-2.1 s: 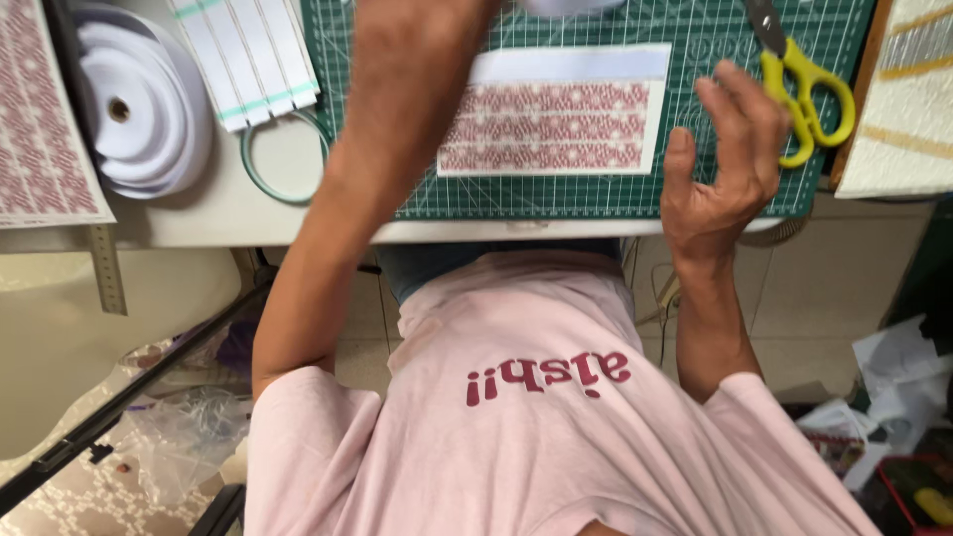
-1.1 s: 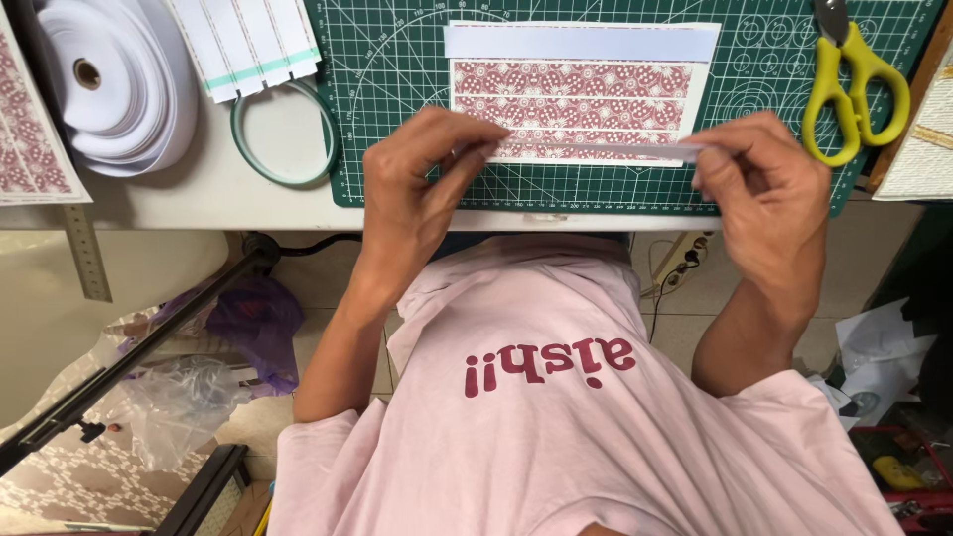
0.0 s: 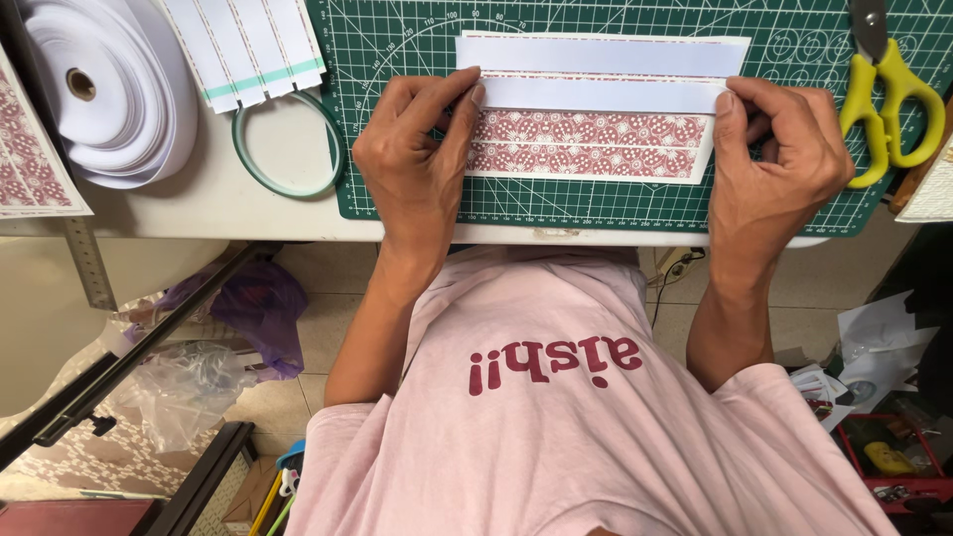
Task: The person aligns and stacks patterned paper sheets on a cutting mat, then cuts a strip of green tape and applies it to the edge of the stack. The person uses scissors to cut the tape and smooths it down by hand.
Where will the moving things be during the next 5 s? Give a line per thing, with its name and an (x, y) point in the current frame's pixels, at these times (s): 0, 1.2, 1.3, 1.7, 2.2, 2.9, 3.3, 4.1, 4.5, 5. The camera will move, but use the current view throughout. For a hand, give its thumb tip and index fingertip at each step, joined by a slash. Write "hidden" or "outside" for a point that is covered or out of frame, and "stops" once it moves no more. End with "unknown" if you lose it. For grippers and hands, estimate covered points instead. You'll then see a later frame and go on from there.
left hand: (475, 90)/(473, 68) (476, 92)/(465, 74) (476, 91)/(465, 73) (475, 93)/(465, 74) (470, 95)/(459, 71) (467, 85)/(459, 65) (516, 183)/(483, 108) (540, 227)/(496, 120) (541, 225)/(497, 120) (534, 218)/(494, 117)
right hand: (727, 99)/(732, 88) (717, 104)/(761, 70) (717, 104)/(760, 69) (724, 105)/(770, 67) (721, 106)/(763, 72) (726, 104)/(771, 67) (710, 139)/(737, 100) (688, 150)/(714, 114) stops

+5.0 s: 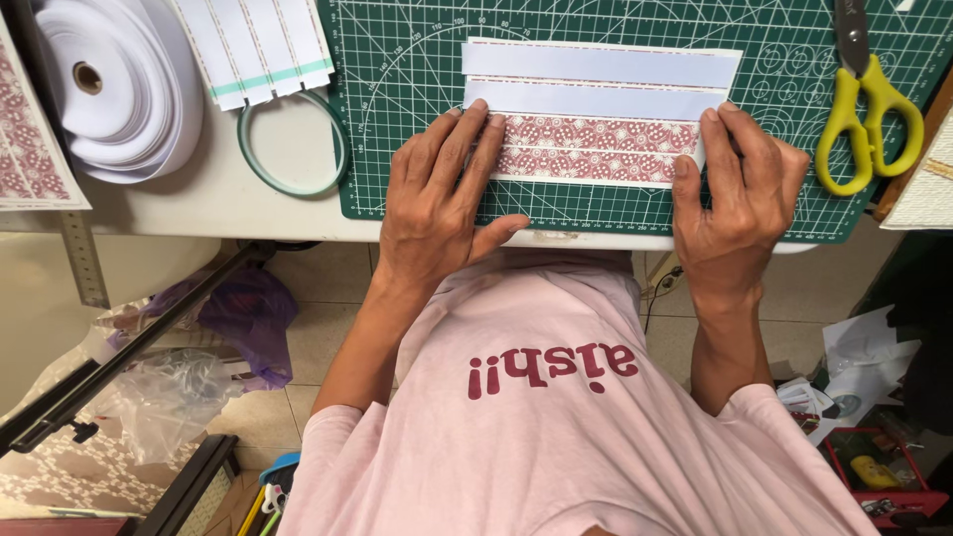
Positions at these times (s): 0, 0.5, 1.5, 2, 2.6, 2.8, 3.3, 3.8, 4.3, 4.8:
white ribbon strip: hidden hidden hidden hidden (599, 265) (586, 211) (578, 139) stops
right hand: (684, 156)/(707, 123) (684, 157)/(710, 124) (750, 163)/(766, 130) (741, 221)/(781, 163) (670, 257)/(678, 244) (693, 205)/(694, 194) (706, 144)/(721, 138) (691, 158)/(709, 138) (669, 174)/(695, 146) (681, 176)/(692, 147)

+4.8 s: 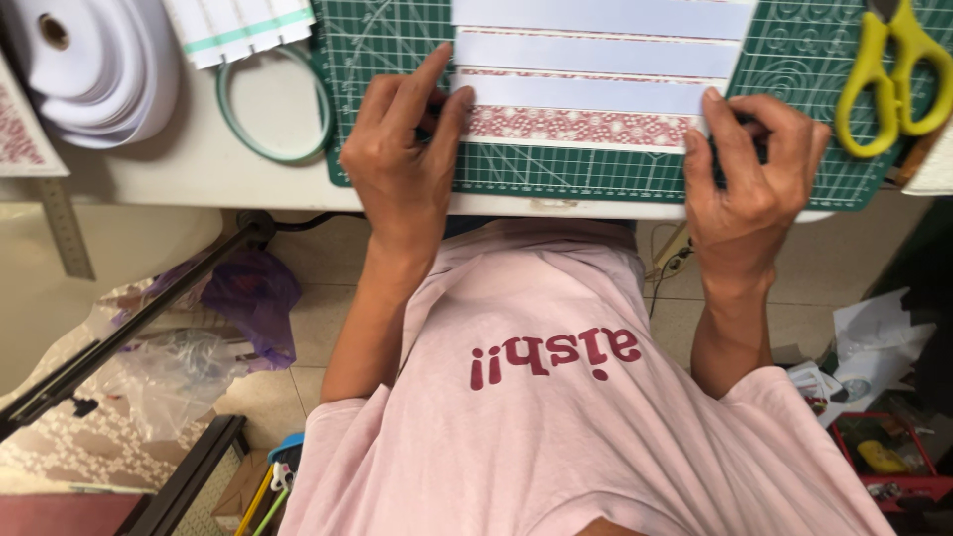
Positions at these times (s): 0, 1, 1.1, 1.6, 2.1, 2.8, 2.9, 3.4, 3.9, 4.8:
left hand: (463, 94)/(445, 54) (530, 185)/(491, 118) (529, 185)/(492, 118) (529, 181)/(494, 117) stops
right hand: (695, 140)/(707, 107) (691, 136)/(699, 113) (694, 133)/(700, 111) (696, 133)/(704, 103) (697, 134)/(706, 106) (718, 136)/(714, 114) stops

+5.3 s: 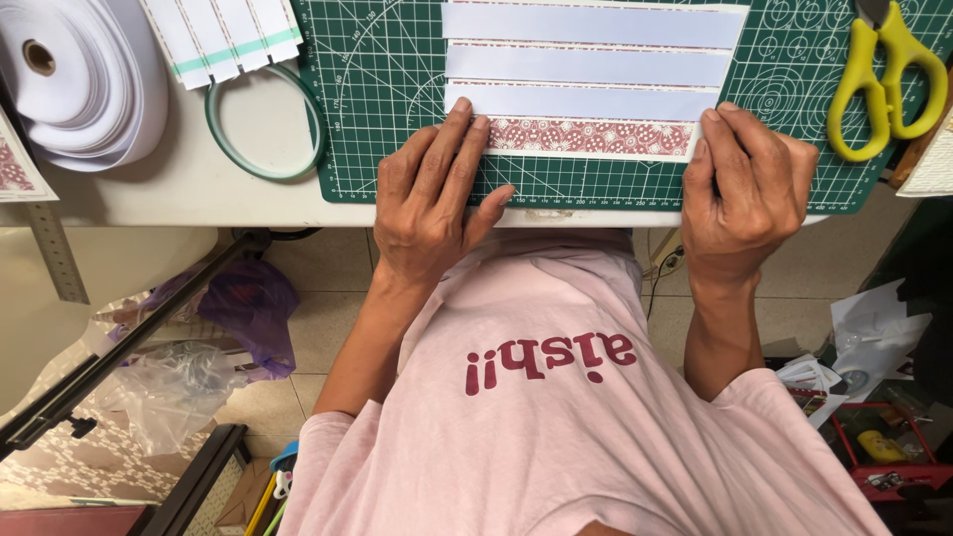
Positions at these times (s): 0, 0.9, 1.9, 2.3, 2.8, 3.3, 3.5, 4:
left hand: (517, 184)/(484, 123) (516, 183)/(484, 122) (519, 163)/(455, 59) (517, 159)/(455, 62) stops
right hand: (707, 136)/(709, 112) (706, 138)/(708, 114) (695, 121)/(720, 78) (691, 118)/(716, 76) (693, 116)/(717, 75) (686, 113)/(715, 73) (689, 118)/(717, 78) (690, 121)/(717, 81)

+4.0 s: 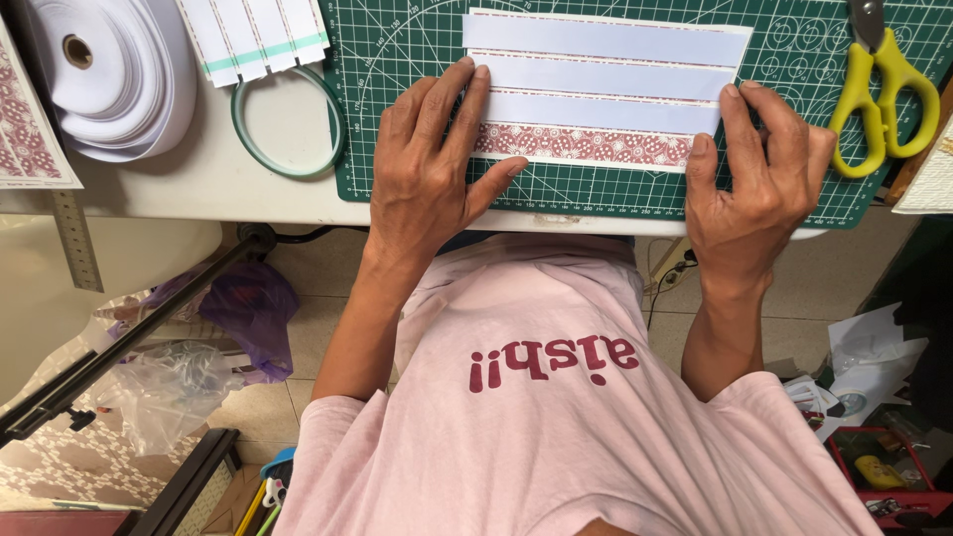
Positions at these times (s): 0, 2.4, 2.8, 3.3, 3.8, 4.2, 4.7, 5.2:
white ribbon strip: hidden (673, 65) (605, 254) (602, 204) (599, 145) (595, 138) stops
left hand: (532, 164)/(483, 77) (535, 34)/(526, 29) (572, 252)/(544, 264) (492, 187)/(502, 176) (490, 137)/(490, 121) (487, 133)/(486, 111) (487, 130)/(480, 105) (483, 128)/(464, 92)
right hand: (702, 138)/(727, 102) (808, 157)/(817, 103) (632, 253)/(632, 225) (690, 207)/(694, 187) (712, 149)/(715, 133) (702, 149)/(715, 139) (699, 148)/(721, 129) (697, 146)/(748, 115)

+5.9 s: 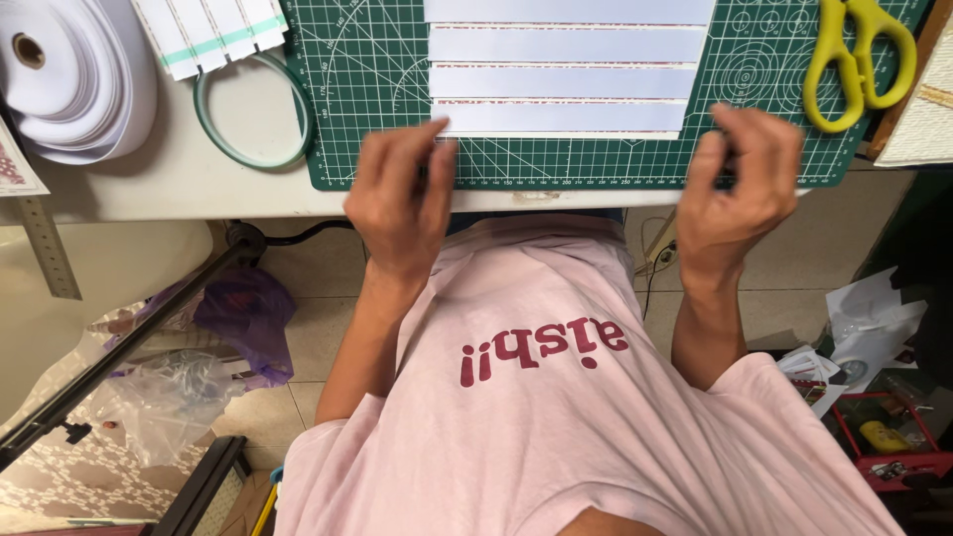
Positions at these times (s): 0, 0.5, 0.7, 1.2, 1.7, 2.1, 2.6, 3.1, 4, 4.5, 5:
left hand: (449, 139)/(440, 120) (562, 204)/(537, 133) (606, 240)/(598, 144) (606, 259)/(605, 141) (608, 260)/(604, 139) (609, 263)/(606, 139) (498, 228)/(461, 125) (487, 231)/(458, 128) (480, 235)/(458, 128) (467, 249)/(459, 139) (465, 248)/(460, 139)
right hand: (713, 127)/(718, 103) (665, 150)/(674, 122) (665, 150)/(672, 122) (666, 151)/(671, 123) (669, 151)/(673, 123) (672, 154)/(675, 123) (670, 154)/(676, 124) (672, 154)/(675, 126) (672, 156)/(674, 126) (676, 153)/(686, 122) (674, 151)/(686, 133)

